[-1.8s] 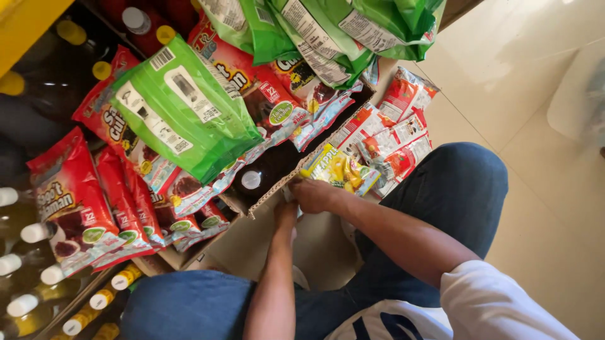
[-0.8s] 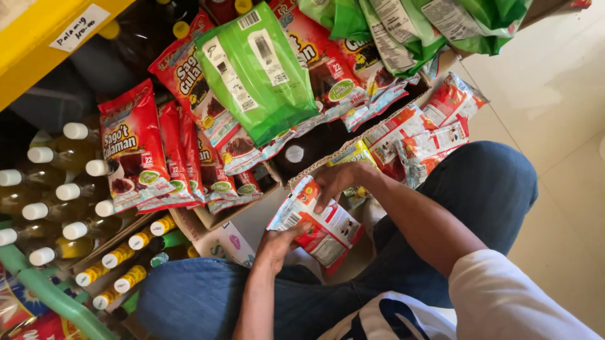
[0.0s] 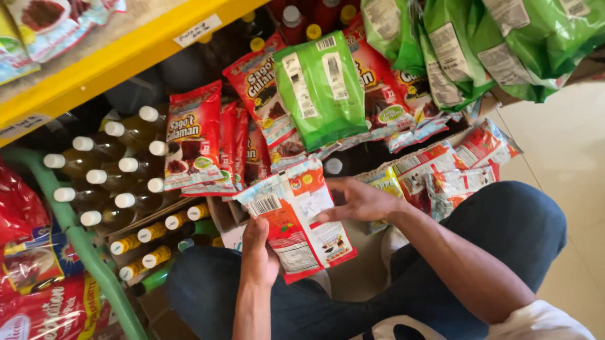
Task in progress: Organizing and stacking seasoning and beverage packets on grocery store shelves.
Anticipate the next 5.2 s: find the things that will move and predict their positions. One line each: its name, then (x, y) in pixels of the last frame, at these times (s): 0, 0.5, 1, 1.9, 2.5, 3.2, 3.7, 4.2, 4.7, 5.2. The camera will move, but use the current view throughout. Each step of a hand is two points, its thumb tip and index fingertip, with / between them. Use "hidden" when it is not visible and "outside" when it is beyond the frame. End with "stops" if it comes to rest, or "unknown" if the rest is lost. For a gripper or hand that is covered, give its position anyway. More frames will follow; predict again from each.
red and white drink mix packet: (300, 221) (280, 202) (182, 160) outside outside outside outside outside outside outside
left hand: (263, 224)/(273, 201) (282, 236)/(274, 206) (197, 209)/(173, 146) (24, 56)/(20, 35) (47, 48)/(61, 38) (52, 51)/(56, 36) (45, 52)/(49, 39) (49, 52)/(58, 37) (55, 93)/(70, 76) (283, 226)/(285, 223)
right hand: (320, 222)/(302, 201) (308, 201)/(295, 165) (250, 169)/(246, 87) outside outside outside outside outside (129, 1)/outside (301, 235)/(295, 230)

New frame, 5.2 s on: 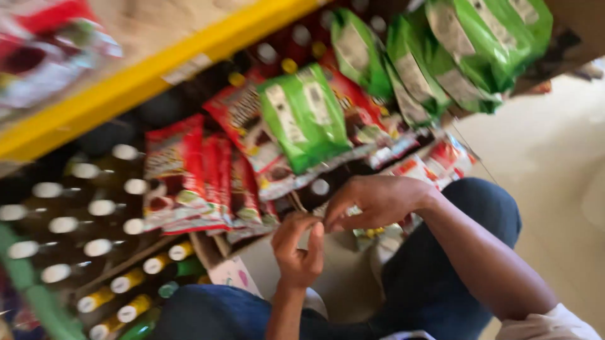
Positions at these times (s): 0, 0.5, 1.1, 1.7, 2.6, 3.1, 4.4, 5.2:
yellow pineapple drink mix packet: (372, 234) (365, 226) (346, 241) (340, 245) (319, 260) (283, 257) (113, 273) hidden
left hand: (314, 222)/(315, 220) (358, 249)/(350, 250) (347, 246)/(341, 235) (336, 254)/(333, 247) (330, 284)/(303, 248) (252, 244)/(255, 228) (98, 280)/(82, 226) unknown
right hand: (334, 227)/(325, 226) (368, 223)/(371, 220) (359, 236)/(360, 231) (357, 242)/(341, 230) (338, 269)/(322, 239) (317, 279)/(308, 260) (163, 237)/(149, 189) unknown

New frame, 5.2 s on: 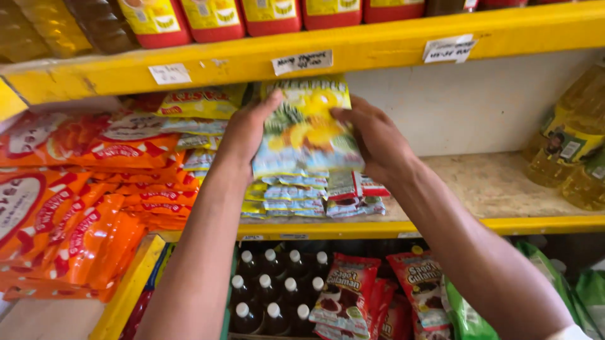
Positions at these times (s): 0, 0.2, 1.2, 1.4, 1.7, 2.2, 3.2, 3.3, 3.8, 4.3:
yellow pineapple drink mix packet: (306, 127) (285, 96) (269, 91) (268, 87) (273, 88) (266, 91) stops
left hand: (279, 96)/(290, 98) (273, 97)/(274, 87) (255, 113)/(251, 93) (257, 113)/(252, 95) (259, 114)/(251, 97) (268, 111)/(256, 95) outside outside outside outside
right hand: (336, 112)/(322, 102) (320, 70)/(308, 72) (298, 82)/(304, 71) (285, 90)/(283, 85) (283, 88)/(282, 88) (330, 82)/(326, 75) outside outside outside outside

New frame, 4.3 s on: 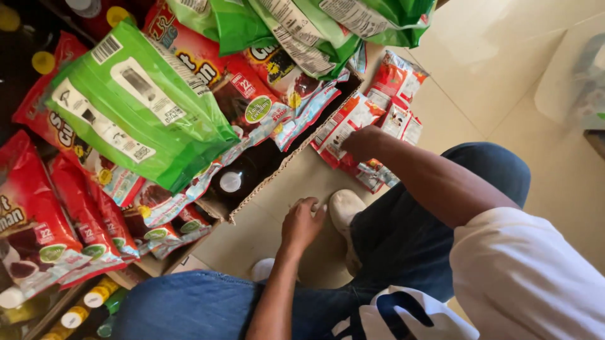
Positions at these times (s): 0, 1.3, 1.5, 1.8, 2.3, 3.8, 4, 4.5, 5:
red and white drink mix packet: (383, 151) (336, 194) (337, 196) (343, 203) (319, 212) outside outside outside outside
left hand: (323, 207)/(315, 201) (315, 202)/(313, 189) (315, 206)/(314, 190) (308, 215)/(314, 200) (226, 290)/(254, 228) outside outside outside outside
right hand: (357, 157)/(350, 154) (343, 197)/(335, 189) (346, 202)/(337, 191) (355, 215)/(344, 199) (326, 258)/(307, 231) unknown

